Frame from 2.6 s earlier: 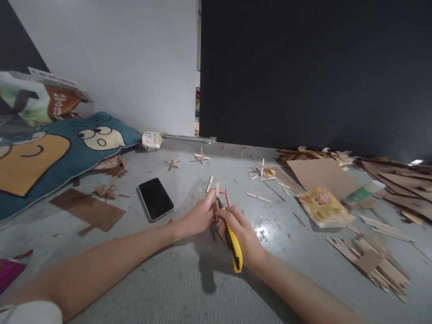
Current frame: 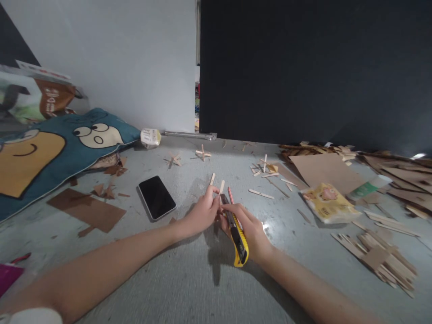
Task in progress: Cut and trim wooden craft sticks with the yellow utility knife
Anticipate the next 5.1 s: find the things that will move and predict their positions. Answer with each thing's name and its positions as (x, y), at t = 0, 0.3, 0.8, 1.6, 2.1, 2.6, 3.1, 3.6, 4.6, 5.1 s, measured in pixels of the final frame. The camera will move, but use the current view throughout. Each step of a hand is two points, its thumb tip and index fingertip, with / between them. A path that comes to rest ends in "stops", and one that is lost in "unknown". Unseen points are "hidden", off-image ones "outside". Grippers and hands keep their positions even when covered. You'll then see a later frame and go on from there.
yellow utility knife: (236, 233) (229, 228) (228, 230) (228, 230) (227, 230) (232, 230) stops
left hand: (222, 196)/(220, 197) (218, 191)/(216, 194) (217, 193)/(216, 194) (216, 190)/(215, 197) stops
right hand: (225, 220)/(219, 209) (228, 220)/(219, 206) (221, 214)/(221, 197) (221, 211)/(216, 216) (220, 211)/(219, 220) (224, 208)/(226, 224) stops

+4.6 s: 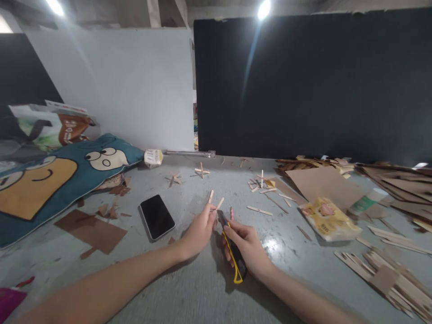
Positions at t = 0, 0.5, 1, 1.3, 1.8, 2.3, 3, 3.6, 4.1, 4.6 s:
right hand: (223, 225)/(225, 241) (222, 224)/(224, 242) (223, 223)/(223, 241) (223, 224)/(224, 240) (223, 224)/(222, 238) (224, 224)/(223, 239) (224, 224)/(224, 238) (229, 223)/(225, 229) (223, 225)/(223, 232) (224, 226)/(222, 228)

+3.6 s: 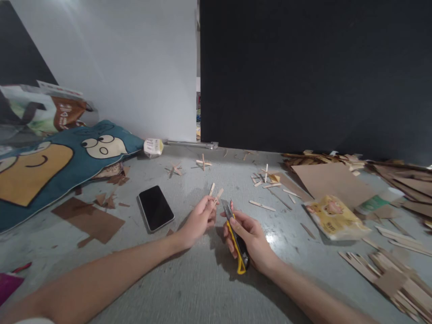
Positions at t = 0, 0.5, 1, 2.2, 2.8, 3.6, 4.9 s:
yellow utility knife: (236, 239) (236, 243) (236, 243) (237, 244) (242, 232) (250, 218) (247, 218)
wooden craft stick: (218, 196) (218, 199) (219, 199) (217, 199) (214, 196) (227, 214) (225, 203)
left hand: (218, 198)/(217, 206) (219, 205)/(219, 207) (218, 205)/(217, 212) (220, 201)/(214, 211) (216, 200)/(215, 206) (230, 218)/(230, 222) (226, 211)/(224, 213)
right hand: (230, 218)/(226, 223) (224, 220)/(222, 226) (224, 220)/(222, 222) (224, 220)/(224, 225) (236, 211)/(233, 216) (232, 213)/(234, 216) (235, 213)/(236, 218)

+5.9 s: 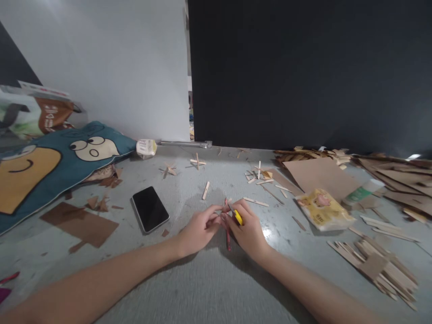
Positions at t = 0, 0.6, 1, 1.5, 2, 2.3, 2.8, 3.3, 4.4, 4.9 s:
yellow utility knife: (236, 216) (233, 217) (239, 214) (233, 217) (229, 222) (228, 220) (228, 222) stops
wooden craft stick: (219, 214) (215, 199) (208, 196) stops
left hand: (220, 220)/(227, 215) (217, 206)/(218, 203) (214, 199)/(210, 202) (212, 198)/(205, 202) (214, 200)/(209, 194) (215, 202)/(211, 195) (215, 203)/(215, 199) (212, 206)/(213, 198) (212, 200)/(215, 206) (211, 202)/(214, 199)
right hand: (226, 212)/(224, 215) (225, 213)/(223, 215) (223, 211)/(228, 214) (231, 210)/(228, 210) (221, 219)/(216, 205) (221, 217)/(215, 204) (221, 219)/(213, 205) (222, 221)/(213, 206) (223, 227)/(213, 204) (224, 229)/(212, 204)

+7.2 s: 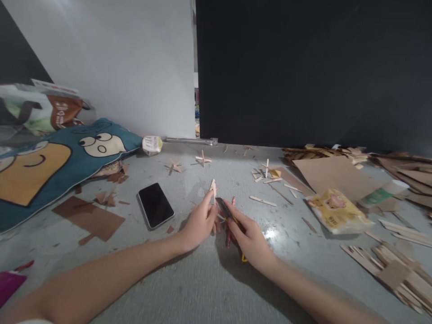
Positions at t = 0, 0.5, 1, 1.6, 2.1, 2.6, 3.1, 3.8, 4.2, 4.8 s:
yellow utility knife: (234, 222) (236, 232) (234, 224) (238, 209) (235, 211) (233, 213) (234, 214) (237, 216) (238, 215) (233, 218)
wooden craft stick: (215, 193) (215, 194) (213, 194) (209, 192) (207, 190) (209, 191) (211, 192) (215, 192) (207, 190) (206, 191)
left hand: (221, 205)/(219, 192) (221, 204)/(219, 194) (222, 203)/(216, 195) (219, 200)/(210, 193) (215, 196)/(208, 191) (217, 197)/(211, 192) (219, 200)/(214, 193) (225, 205)/(222, 196) (217, 198)/(214, 192) (216, 200)/(211, 193)
right hand: (228, 219)/(220, 201) (227, 214)/(219, 201) (228, 218)/(219, 201) (235, 211)/(228, 199) (234, 215)/(224, 198) (233, 216)/(223, 200) (233, 216)/(223, 200) (235, 207)/(224, 197) (233, 214)/(223, 199) (229, 218)/(218, 204)

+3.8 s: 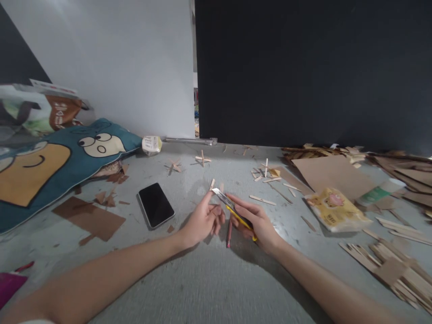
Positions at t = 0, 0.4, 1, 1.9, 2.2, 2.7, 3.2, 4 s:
wooden craft stick: (215, 192) (207, 190) (206, 191) (210, 193) stops
left hand: (225, 204)/(222, 196) (217, 197)/(214, 191) (217, 200)/(211, 193) (213, 202)/(215, 187) (215, 200)/(215, 192) (214, 197)/(215, 194) (212, 194)/(217, 190) (211, 197)/(209, 204)
right hand: (235, 206)/(224, 196) (233, 213)/(223, 198) (229, 217)/(218, 203) (230, 216)/(220, 202) (230, 215)/(221, 201) (231, 216)/(220, 201) (231, 212)/(222, 199) (232, 210)/(220, 200)

